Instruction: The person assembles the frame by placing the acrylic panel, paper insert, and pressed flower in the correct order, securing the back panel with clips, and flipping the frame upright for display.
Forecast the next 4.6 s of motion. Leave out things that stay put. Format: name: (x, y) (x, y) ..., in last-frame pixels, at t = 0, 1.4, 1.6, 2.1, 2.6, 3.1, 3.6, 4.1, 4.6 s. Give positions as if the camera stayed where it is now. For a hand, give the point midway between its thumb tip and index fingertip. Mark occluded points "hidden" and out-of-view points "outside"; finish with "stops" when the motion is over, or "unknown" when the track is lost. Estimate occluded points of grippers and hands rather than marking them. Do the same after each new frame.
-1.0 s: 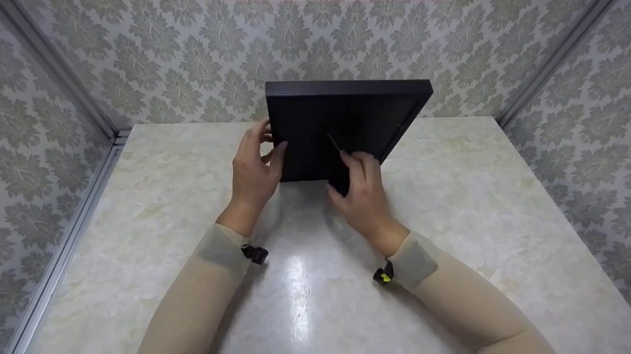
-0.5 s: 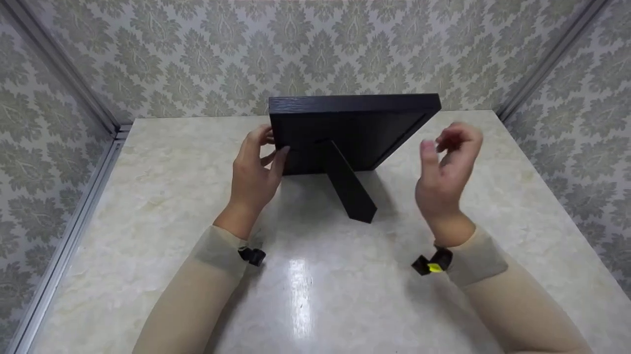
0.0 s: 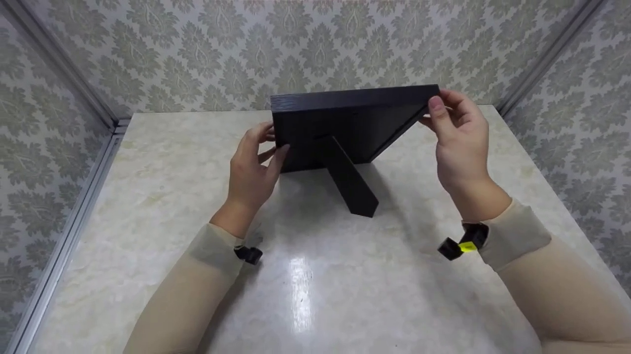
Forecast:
black picture frame with pressed flowers: (343, 130) (354, 139) (354, 139) (355, 141) (353, 151) (352, 152) (355, 150) (362, 141) hidden
left hand: (276, 134) (350, 186) (360, 191) (365, 197) (297, 131) (305, 135) (301, 138) (290, 145) unknown
right hand: (424, 94) (387, 53) (381, 52) (388, 58) (437, 112) (411, 147) (420, 137) (442, 95) unknown

